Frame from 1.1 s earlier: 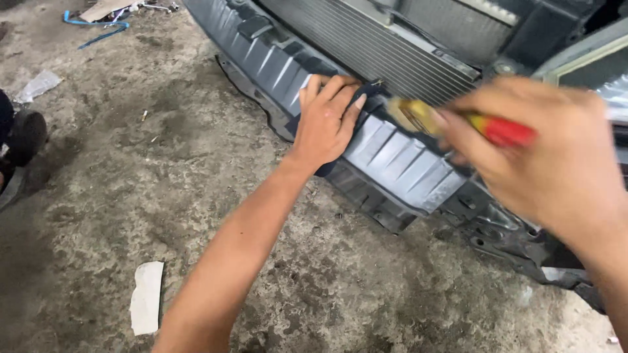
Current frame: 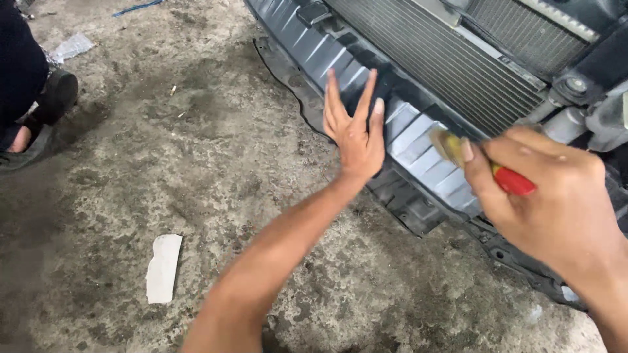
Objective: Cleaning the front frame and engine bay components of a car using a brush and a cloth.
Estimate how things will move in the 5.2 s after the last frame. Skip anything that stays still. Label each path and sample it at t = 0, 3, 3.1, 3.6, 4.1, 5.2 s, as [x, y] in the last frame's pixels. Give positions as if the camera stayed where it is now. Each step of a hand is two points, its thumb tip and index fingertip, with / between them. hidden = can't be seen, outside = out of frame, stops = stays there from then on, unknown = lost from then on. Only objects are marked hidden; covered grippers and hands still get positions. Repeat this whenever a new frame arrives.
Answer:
yellow paintbrush with red-tipped handle: [476, 160] [522, 143] [502, 148] [496, 154] [505, 157] [444, 119]
dark navy cloth: [371, 110] [415, 129] [412, 127] [400, 106] [410, 115] [360, 92]
left hand: [379, 104]/[372, 75] [436, 154]/[434, 110] [429, 145]/[419, 100] [405, 116]/[389, 82] [430, 127]/[416, 84] [376, 149]/[400, 97]
right hand: [469, 151]/[491, 177] [534, 140]/[517, 173] [529, 160]/[519, 181] [499, 148]/[496, 159] [488, 147]/[507, 176] [466, 84]/[452, 117]

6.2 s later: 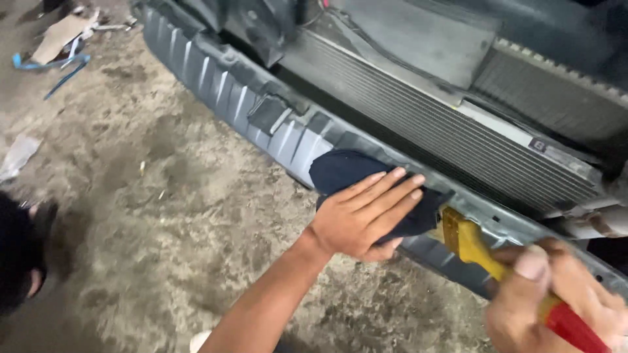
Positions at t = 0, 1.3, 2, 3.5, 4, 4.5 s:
yellow paintbrush with red-tipped handle: [496, 265] [500, 276] [388, 251] hidden hidden [430, 232]
dark navy cloth: [371, 191] [339, 175] [291, 151] [377, 194] [290, 145] [252, 150]
left hand: [403, 237]/[421, 189] [368, 212]/[383, 197] [328, 182]/[327, 148] [401, 228]/[434, 238] [317, 181]/[325, 125] [266, 156]/[253, 123]
right hand: [544, 251]/[519, 269] [561, 285]/[524, 279] [391, 265]/[399, 274] unknown

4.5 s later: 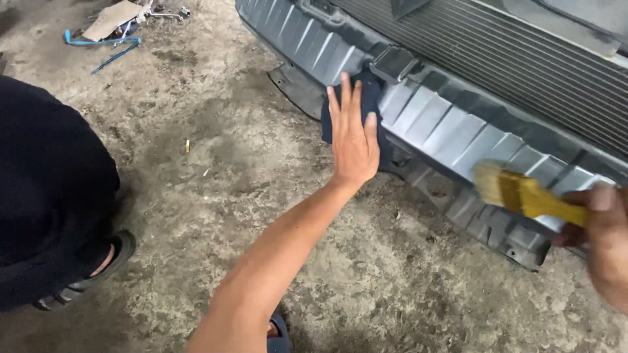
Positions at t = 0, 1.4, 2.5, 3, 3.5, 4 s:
yellow paintbrush with red-tipped handle: [545, 202] [492, 48] [574, 112] [617, 125] outside outside
dark navy cloth: [355, 110] [399, 130] [405, 134] [416, 91] [423, 102] [476, 124]
left hand: [372, 115]/[359, 83] [417, 156]/[426, 126] [432, 142]/[429, 104] [456, 107]/[438, 69] [427, 112]/[445, 82] [496, 144]/[534, 137]
right hand: [603, 193]/[563, 197] [529, 18]/[495, 45] outside/[598, 105] unknown

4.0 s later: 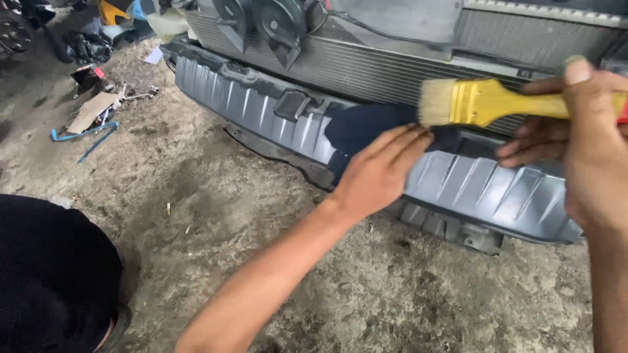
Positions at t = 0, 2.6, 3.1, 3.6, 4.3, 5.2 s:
yellow paintbrush with red-tipped handle: [515, 103] [599, 88] [494, 142] [562, 137] [519, 166] outside
dark navy cloth: [378, 135] [281, 125] [375, 146] [334, 133] [336, 132] [488, 192]
left hand: [400, 148]/[425, 136] [292, 139]/[292, 121] [395, 181]/[404, 153] [350, 153]/[351, 122] [353, 152]/[354, 121] [497, 226]/[546, 241]
right hand: [576, 64]/[529, 91] [590, 91]/[563, 95] [506, 109]/[493, 131] [559, 108]/[555, 156] [509, 160]/[528, 192] outside

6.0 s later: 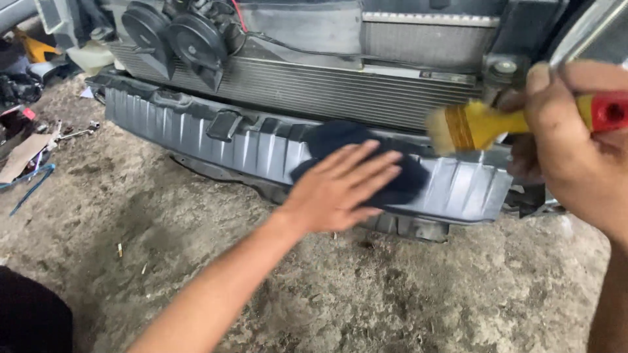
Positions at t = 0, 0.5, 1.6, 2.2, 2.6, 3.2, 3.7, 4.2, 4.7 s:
yellow paintbrush with red-tipped handle: [512, 120] [420, 158] [326, 171] [359, 164] [373, 159] [442, 127] [418, 137] [434, 144] [415, 158]
dark navy cloth: [358, 165] [279, 150] [260, 158] [240, 153] [268, 158] [334, 166] [306, 145] [313, 152] [311, 137]
left hand: [380, 213]/[399, 165] [301, 181]/[299, 140] [287, 188]/[284, 149] [268, 177]/[261, 144] [300, 190]/[294, 149] [337, 171]/[372, 207] [335, 174]/[338, 134] [343, 182]/[347, 145] [335, 133]/[335, 114]
right hand: [534, 70]/[509, 112] [418, 133]/[424, 144] [324, 155]/[322, 171] [353, 152]/[364, 170] [374, 156]/[382, 170] [469, 89]/[451, 122] [426, 102]/[430, 139] [453, 96]/[435, 138] [431, 101]/[416, 147]

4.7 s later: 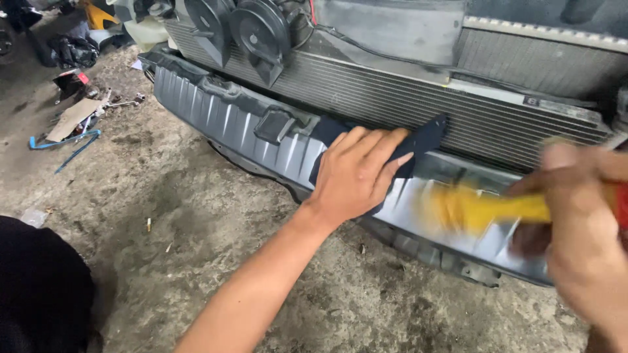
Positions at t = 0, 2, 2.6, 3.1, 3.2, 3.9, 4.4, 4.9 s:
yellow paintbrush with red-tipped handle: [510, 208] [311, 64] outside outside outside outside outside outside
dark navy cloth: [373, 155] outside outside outside outside outside outside outside
left hand: [403, 155]/[405, 132] outside/[210, 2] outside outside outside outside outside outside
right hand: [553, 142]/[511, 192] [338, 10]/[337, 75] outside outside outside outside outside outside

